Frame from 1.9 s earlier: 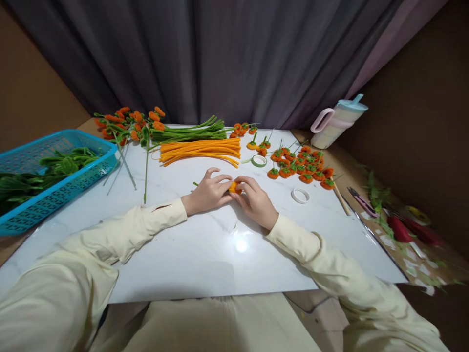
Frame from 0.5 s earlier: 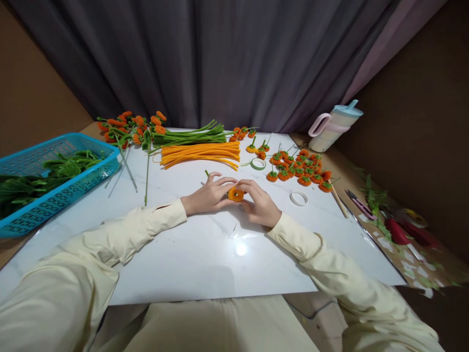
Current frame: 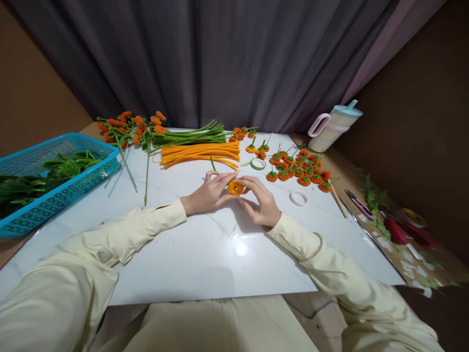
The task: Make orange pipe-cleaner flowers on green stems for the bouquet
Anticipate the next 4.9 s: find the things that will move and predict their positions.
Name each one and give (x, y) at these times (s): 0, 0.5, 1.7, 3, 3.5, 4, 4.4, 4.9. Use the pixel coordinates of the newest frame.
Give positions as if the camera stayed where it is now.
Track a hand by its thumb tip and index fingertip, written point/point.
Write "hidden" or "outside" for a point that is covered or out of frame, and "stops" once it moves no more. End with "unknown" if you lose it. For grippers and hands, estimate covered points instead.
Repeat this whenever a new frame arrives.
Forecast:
left hand: (235, 196)/(240, 173) (231, 192)/(237, 185) (230, 193)/(238, 187) (229, 190)/(243, 176) (229, 187)/(239, 177) (230, 188)/(239, 183) (229, 189)/(234, 190) (229, 187)/(239, 184)
right hand: (242, 199)/(236, 183) (242, 198)/(237, 184) (241, 198)/(237, 188) (240, 191)/(242, 180) stops

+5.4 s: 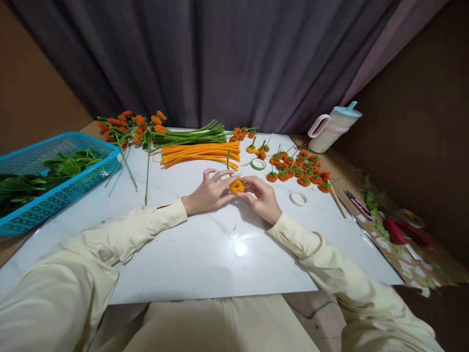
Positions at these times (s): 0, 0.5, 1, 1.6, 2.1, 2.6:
orange pipe-cleaner flower with long green stem: (237, 187) (235, 189) (235, 194) (234, 193) (235, 197) (237, 194)
left hand: (234, 195)/(242, 177) (233, 194)/(236, 184) (235, 198)/(241, 187) (238, 199)/(242, 183) stops
right hand: (238, 193)/(239, 181) (240, 189)/(241, 186) (238, 191)/(238, 193) (237, 190)/(233, 189) (236, 189)/(237, 197) (242, 181)/(241, 194)

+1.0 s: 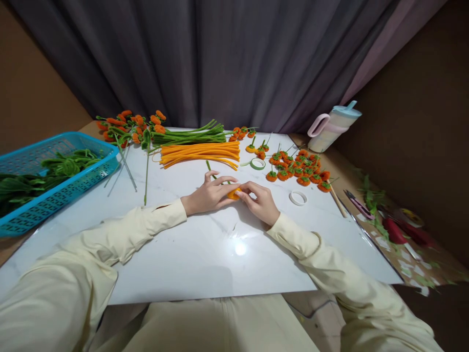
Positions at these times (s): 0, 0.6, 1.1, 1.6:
right hand: (237, 191)/(237, 193) (236, 190)/(233, 189) (235, 189)/(237, 197) (241, 181)/(240, 194)

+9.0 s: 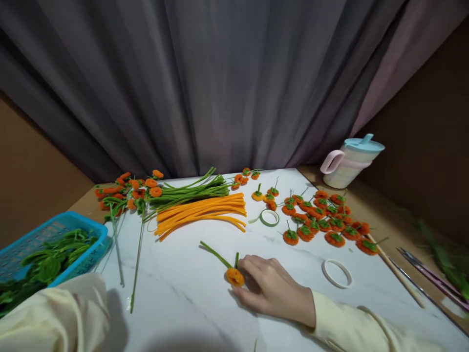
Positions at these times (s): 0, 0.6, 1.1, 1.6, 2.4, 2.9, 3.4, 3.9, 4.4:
orange pipe-cleaner flower with long green stem: (234, 277) (237, 263) (245, 255) (237, 256) (235, 255) (236, 257) (236, 260) (235, 255) (235, 256)
right hand: (236, 285)/(240, 277) (244, 265)/(236, 262) (256, 261)/(245, 252) (252, 259)/(246, 248) (249, 258)/(240, 253) (249, 259)/(239, 255) (251, 264)/(239, 261) (248, 260)/(242, 255) (249, 263)/(242, 263)

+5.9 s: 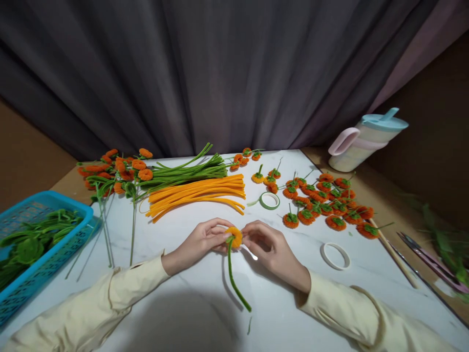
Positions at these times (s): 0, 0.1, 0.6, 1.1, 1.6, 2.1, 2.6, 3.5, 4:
left hand: (232, 235)/(235, 229) (233, 235)/(234, 229) (234, 233)/(235, 231) (234, 237)/(240, 233) (234, 238)/(238, 236) (234, 241)/(236, 240) (235, 240)/(233, 235) (234, 238)/(235, 238) (236, 240)/(237, 238)
right hand: (244, 239)/(242, 236) (244, 235)/(243, 229) (239, 243)/(239, 233) (243, 244)/(243, 233) (233, 259)/(234, 233) (235, 256)/(232, 238) (233, 257)/(234, 240) (232, 259)/(233, 232) (234, 255)/(237, 237)

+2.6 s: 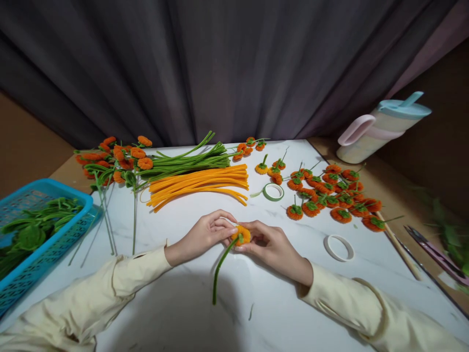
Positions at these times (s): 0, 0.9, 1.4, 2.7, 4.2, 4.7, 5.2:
left hand: (238, 231)/(236, 226) (238, 229)/(239, 229) (240, 231)/(240, 229) (244, 245)/(239, 239) (239, 239)/(242, 231) (240, 245)/(242, 234) (241, 248)/(240, 245)
right hand: (236, 248)/(237, 231) (236, 250)/(236, 223) (237, 246)/(240, 228) (237, 253)/(246, 248) (243, 243)/(237, 231) (244, 241)/(237, 234) (243, 243)/(240, 245)

